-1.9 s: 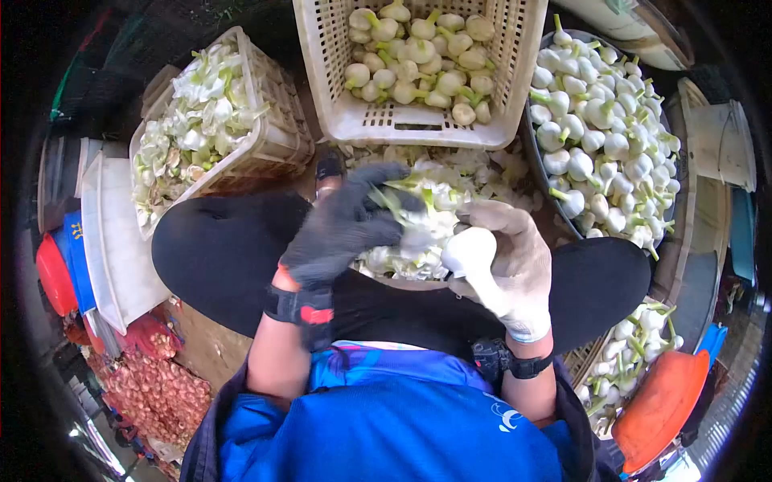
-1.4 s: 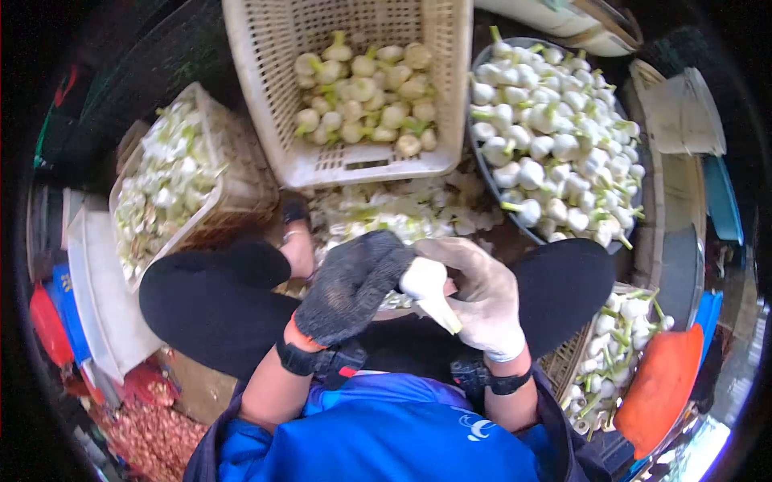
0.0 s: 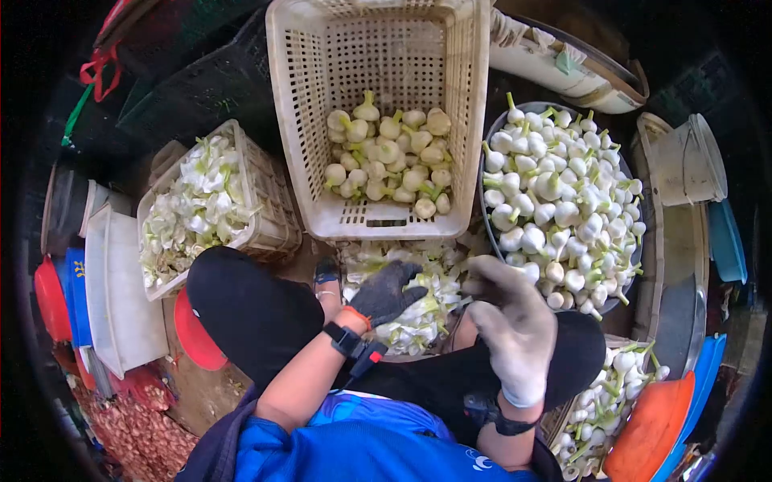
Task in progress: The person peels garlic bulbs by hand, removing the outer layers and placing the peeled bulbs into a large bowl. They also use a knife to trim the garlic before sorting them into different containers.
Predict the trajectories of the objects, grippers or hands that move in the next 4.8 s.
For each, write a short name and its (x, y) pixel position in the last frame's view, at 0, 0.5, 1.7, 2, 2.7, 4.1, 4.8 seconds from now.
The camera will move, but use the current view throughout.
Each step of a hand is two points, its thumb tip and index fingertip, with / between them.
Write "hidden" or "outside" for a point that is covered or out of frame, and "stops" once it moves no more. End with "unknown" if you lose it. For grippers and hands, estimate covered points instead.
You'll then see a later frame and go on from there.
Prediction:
small garlic bulb: (425, 208) (427, 206) (407, 293) (389, 276) (381, 271) (393, 278) (373, 288)
left hand: (423, 291)/(416, 270) (436, 215)/(421, 196) (393, 309)/(395, 283) (384, 290)/(392, 266) (371, 279)/(383, 265) (386, 286)/(386, 253) (359, 303)/(352, 265)
right hand: (487, 303)/(493, 264) (427, 260)/(437, 248) (420, 260)/(404, 265) (407, 297)/(411, 284) (392, 282)/(394, 277) (399, 291)/(414, 262) (387, 287)/(386, 284)

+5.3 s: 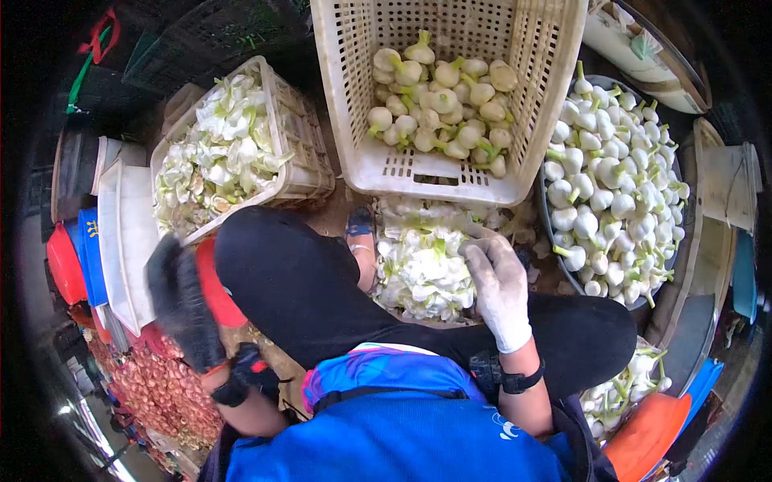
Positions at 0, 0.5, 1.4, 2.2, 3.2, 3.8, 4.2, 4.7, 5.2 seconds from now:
garlic bulb with green stem: hidden hidden (431, 256) (404, 274) (394, 220) (454, 271) (486, 237) (554, 270) (675, 323)
left hand: (194, 259)/(179, 239) (444, 123)/(421, 87) (422, 250)/(428, 235) (385, 258)/(406, 244) (367, 209)/(369, 191) (438, 270)/(443, 255) (454, 278)/(462, 264) (469, 262)/(478, 229) (350, 313)/(354, 279)
right hand: (470, 254)/(470, 250) (470, 236)/(472, 232) (457, 266)/(462, 254) (465, 290)/(467, 272) (463, 339)/(469, 302) (464, 300)/(475, 235) (486, 273)/(519, 232) (599, 272)/(572, 244) (682, 342)/(677, 332)

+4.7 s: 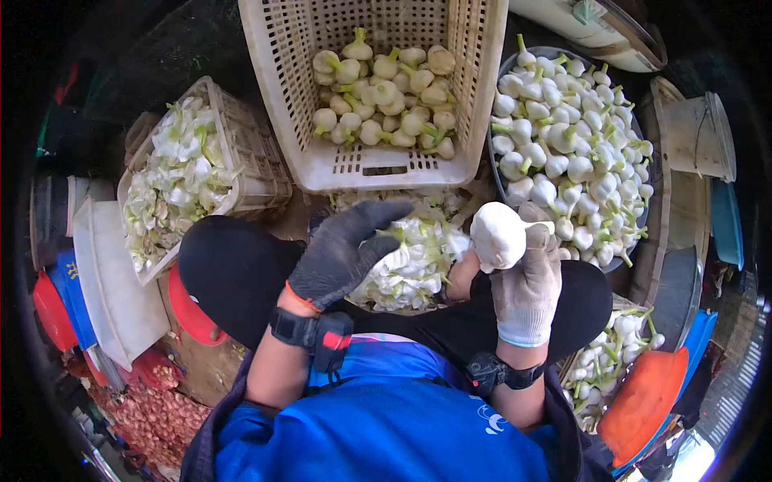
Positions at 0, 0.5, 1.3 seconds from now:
garlic bulb with green stem: (497, 235) (653, 276) hidden
left hand: (409, 240)/(416, 208) (292, 303)/(301, 273) (405, 151)/(391, 136)
right hand: (545, 229)/(514, 207) (664, 295)/(658, 285) (500, 261)/(496, 225)

